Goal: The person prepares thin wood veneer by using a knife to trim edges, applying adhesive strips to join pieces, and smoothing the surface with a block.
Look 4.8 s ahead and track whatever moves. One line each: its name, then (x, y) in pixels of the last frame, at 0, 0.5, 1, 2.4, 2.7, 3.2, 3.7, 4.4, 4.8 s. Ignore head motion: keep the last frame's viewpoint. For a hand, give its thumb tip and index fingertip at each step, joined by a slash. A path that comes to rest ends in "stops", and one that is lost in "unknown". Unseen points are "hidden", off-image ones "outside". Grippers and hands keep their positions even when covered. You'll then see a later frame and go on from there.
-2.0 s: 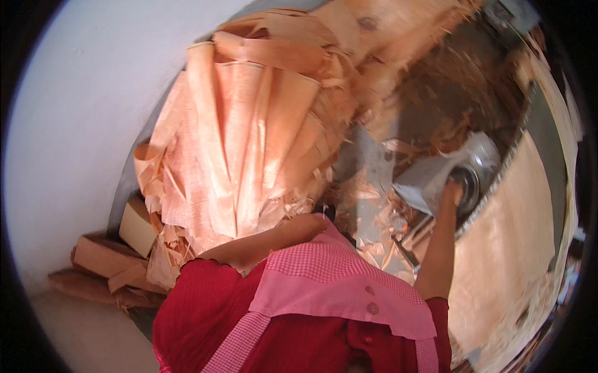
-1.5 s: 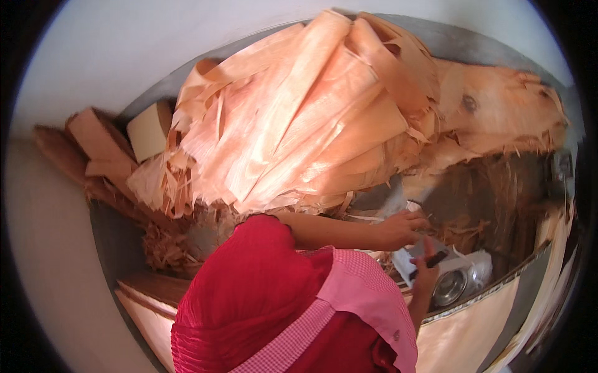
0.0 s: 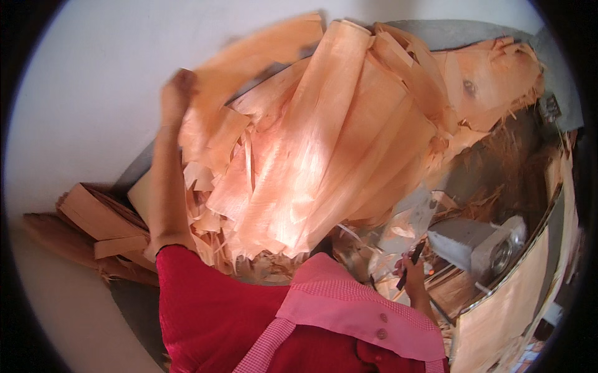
black utility knife: (410, 266) (427, 337) outside (463, 372) outside (475, 368) (470, 372) (470, 372) (473, 364)
white adhesive tape strip: (389, 278) (436, 356) outside outside outside outside stops
right hand: (406, 256)/(405, 257) (421, 338)/(421, 335) outside (466, 370)/(463, 370) (464, 372)/(460, 372) (474, 367)/(472, 367) (474, 369)/(475, 366) (474, 369)/(474, 366) (471, 364)/(467, 366)

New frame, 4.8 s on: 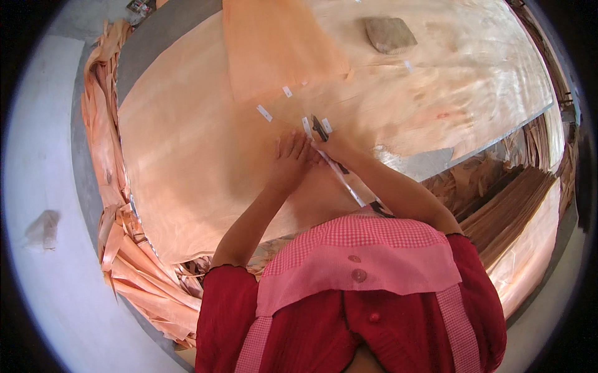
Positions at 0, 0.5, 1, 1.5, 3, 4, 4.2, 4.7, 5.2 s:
black utility knife: (322, 133) (461, 170) (465, 72) (423, 102) (550, 185) (489, 126) (490, 137) (403, 157) (338, 179)
wide orange veneer strip: (280, 48) (280, 25) (274, 13) (355, 90) (470, 141) (404, 116) (405, 119) (406, 131) (404, 127)
white adhesive tape strip: (340, 177) (428, 189) (477, 100) (487, 89) stops
left hand: (309, 158)/(307, 141) (245, 75)/(228, 72) (214, 49)/(215, 43) (326, 180)/(330, 173) (381, 45)/(373, 42) (339, 197)/(347, 182) (338, 197)/(346, 182) (350, 199)/(348, 185) (325, 170)/(322, 162)
right hand: (315, 145)/(321, 151) (455, 159)/(452, 161) (467, 79)/(468, 77) (412, 96)/(409, 99) (558, 182)/(556, 173) (495, 127)/(493, 120) (492, 136)/(491, 128) (403, 154)/(401, 153) (355, 188)/(346, 174)

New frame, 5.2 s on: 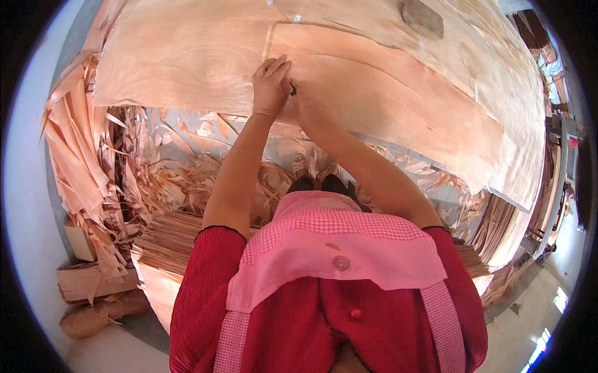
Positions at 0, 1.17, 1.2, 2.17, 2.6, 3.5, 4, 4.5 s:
black utility knife: (292, 90) (354, 69) (355, 69) (449, 121) (508, 42) (501, 133) (376, 25) (292, 62)
wide orange veneer strip: (378, 93) (378, 93) (378, 93) (392, 95) (402, 16) (414, 80) stops
white adhesive tape strip: (476, 93) (476, 93) (476, 93) (476, 93) (476, 93) (476, 93) (427, 67) (342, 53)
left hand: (286, 73)/(288, 62) (302, 92)/(297, 60) (313, 93)/(306, 59) (333, 86)/(327, 82) (337, 89)/(327, 85) (337, 90)/(328, 82) (335, 96)/(322, 81) (327, 98)/(318, 83)
right hand: (303, 109)/(303, 90) (363, 70)/(351, 66) (362, 68)/(351, 66) (446, 129)/(451, 120) (504, 54)/(508, 59) (497, 117)/(495, 115) (377, 40)/(368, 29) (301, 73)/(306, 70)

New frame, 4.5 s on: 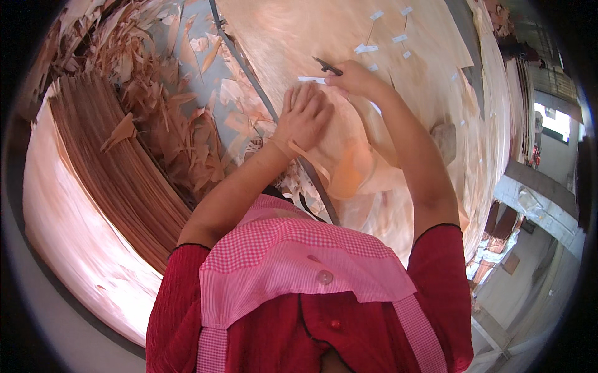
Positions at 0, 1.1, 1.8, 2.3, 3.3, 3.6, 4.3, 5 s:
black utility knife: (329, 67) (349, 129) (359, 108) (473, 174) (353, 223) (359, 212) (363, 201) (359, 195)
wide orange veneer strip: (374, 175) (374, 175) (374, 175) (374, 175) (450, 259) stops
white adhesive tape strip: (369, 103) (352, 167) (340, 151) (421, 185) (328, 206) (333, 193) (336, 183) (330, 178)
left hand: (321, 120)/(328, 103) (324, 123)/(341, 105) (328, 120)/(344, 101) (347, 126)/(359, 108) (467, 132)/(471, 128) (366, 158)/(380, 159) (367, 169)/(375, 170) (357, 170)/(370, 173)
right hand: (325, 82)/(329, 84) (344, 145)/(343, 143) (343, 104)/(340, 108) (482, 160)/(479, 151) (353, 212)/(346, 208) (353, 205)/(348, 202) (361, 190)/(354, 189) (358, 183)/(350, 182)

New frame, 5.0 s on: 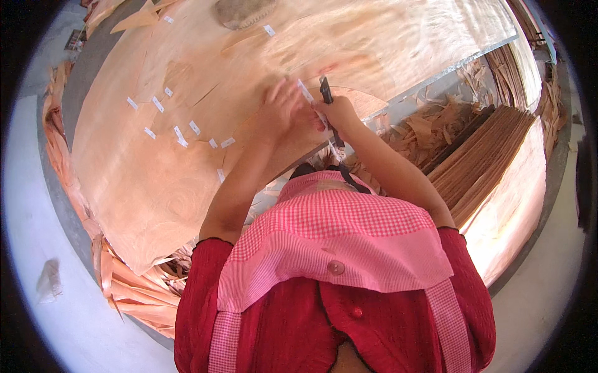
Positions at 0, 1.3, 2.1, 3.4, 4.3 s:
black utility knife: (328, 99) (376, 113) (310, 85) (275, 70) outside
wide orange veneer strip: (140, 17) (140, 17) (140, 17) outside (136, 32)
white adhesive tape strip: (320, 115) (364, 116) (317, 104) (282, 102) (277, 32)
gray-brown stone block: (245, 11) (245, 11) (245, 11) (245, 11) (215, 5)
left hand: (299, 108)/(301, 91) (358, 114)/(363, 96) (212, 99)/(197, 86) (160, 28)/(154, 20) (67, 243)/(68, 241)
right hand: (314, 102)/(314, 111) (366, 101)/(364, 106) (291, 92)/(297, 93) (263, 77)/(264, 84) outside

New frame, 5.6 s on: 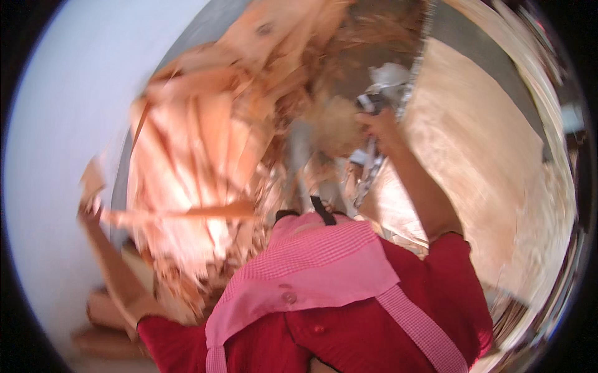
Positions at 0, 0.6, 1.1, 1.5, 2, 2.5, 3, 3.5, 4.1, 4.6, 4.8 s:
black utility knife: (376, 104) (397, 135) (384, 144) (370, 159) (403, 65) (417, 42) (410, 45) (329, 20) (244, 15) (145, 108) (129, 106)
wide orange veneer strip: (178, 214) (119, 90) hidden hidden hidden hidden hidden hidden hidden hidden hidden
white adhesive tape strip: (366, 107) (354, 142) (376, 149) (362, 183) (386, 89) (402, 43) (423, 58) (378, 94) stops
gray-brown stone block: (336, 126) (373, 114) (379, 116) (372, 136) (386, 113) stops
long peach veneer strip: hidden hidden hidden hidden hidden hidden hidden hidden (162, 108) (151, 128) (145, 118)
left hand: (82, 201)/(81, 194) (166, 62)/(167, 60) (258, 45)/(258, 44) (312, 20)/(314, 19) (375, 5)/(381, 6) outside (432, 18)/(442, 23) (441, 22)/(448, 27) (334, 50)/(330, 56) (315, 86)/(310, 95) (295, 97)/(290, 105)
right hand: (358, 117)/(364, 118) (382, 122)/(386, 128) (378, 128)/(382, 135) (371, 150)/(370, 154) (402, 59)/(399, 60) (420, 38)/(416, 37) (410, 41)/(408, 45) outside (248, 18)/(245, 21) (141, 117)/(140, 121) (123, 116)/(124, 122)

